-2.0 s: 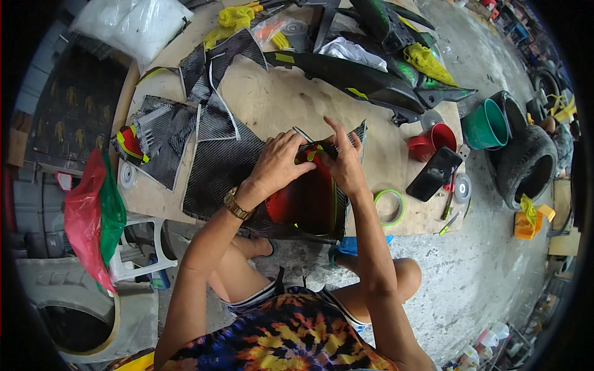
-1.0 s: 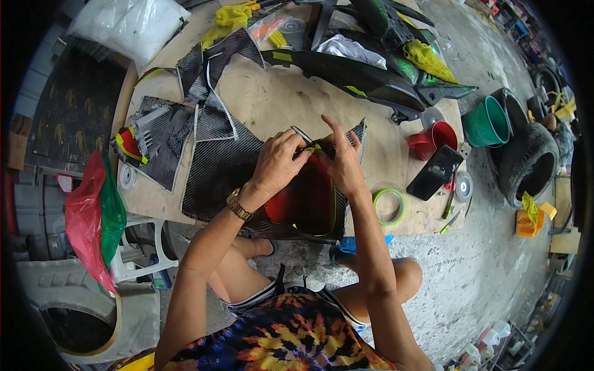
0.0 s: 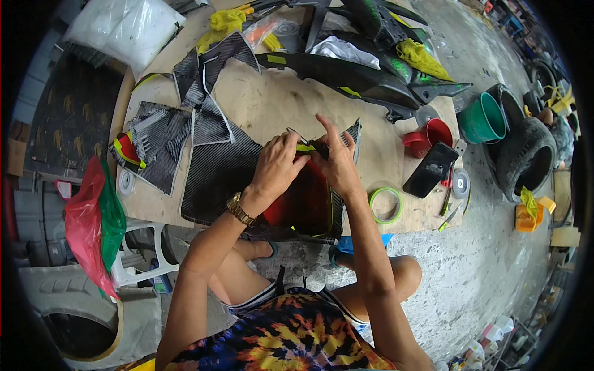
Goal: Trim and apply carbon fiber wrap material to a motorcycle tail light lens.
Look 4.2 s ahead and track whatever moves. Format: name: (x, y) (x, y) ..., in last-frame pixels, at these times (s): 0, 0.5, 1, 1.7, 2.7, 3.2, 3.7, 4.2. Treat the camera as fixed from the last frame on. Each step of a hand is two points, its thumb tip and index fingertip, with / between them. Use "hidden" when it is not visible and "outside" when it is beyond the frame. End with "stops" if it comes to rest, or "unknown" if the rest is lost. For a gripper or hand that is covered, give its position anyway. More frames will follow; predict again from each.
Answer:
right hand: (316, 158)/(321, 118) (317, 158)/(320, 118) (314, 161)/(319, 120) (314, 165)/(319, 133) (311, 167)/(317, 131) stops

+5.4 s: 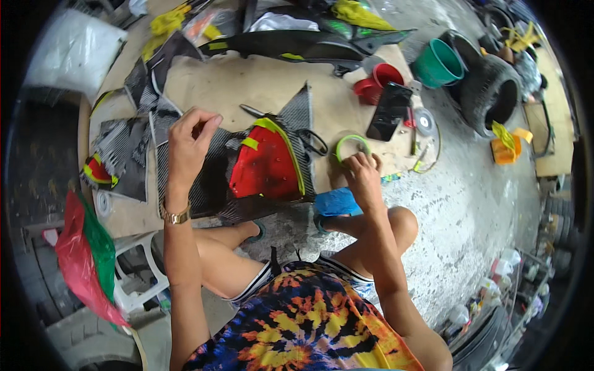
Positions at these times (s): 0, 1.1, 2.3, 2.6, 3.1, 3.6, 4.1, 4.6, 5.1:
strip of yellow-green tape: hidden (254, 115) (257, 153) (249, 154) (250, 144) (249, 152) (235, 141) (253, 155) (243, 158)
left hand: (219, 117)/(214, 122) (234, 114)/(229, 115) (242, 145)/(237, 146) (237, 149)/(233, 151) (242, 150)/(235, 149) (234, 147)/(227, 146) (219, 141)/(213, 141) (243, 150)/(237, 148) (233, 159)/(233, 156)
right hand: (348, 171)/(347, 162) (275, 122)/(276, 113) (277, 153)/(275, 147) (258, 158)/(261, 164) (258, 143)/(260, 152) (259, 146)/(259, 154) (276, 177)/(266, 172) (263, 153)/(266, 161) (252, 162)/(258, 160)

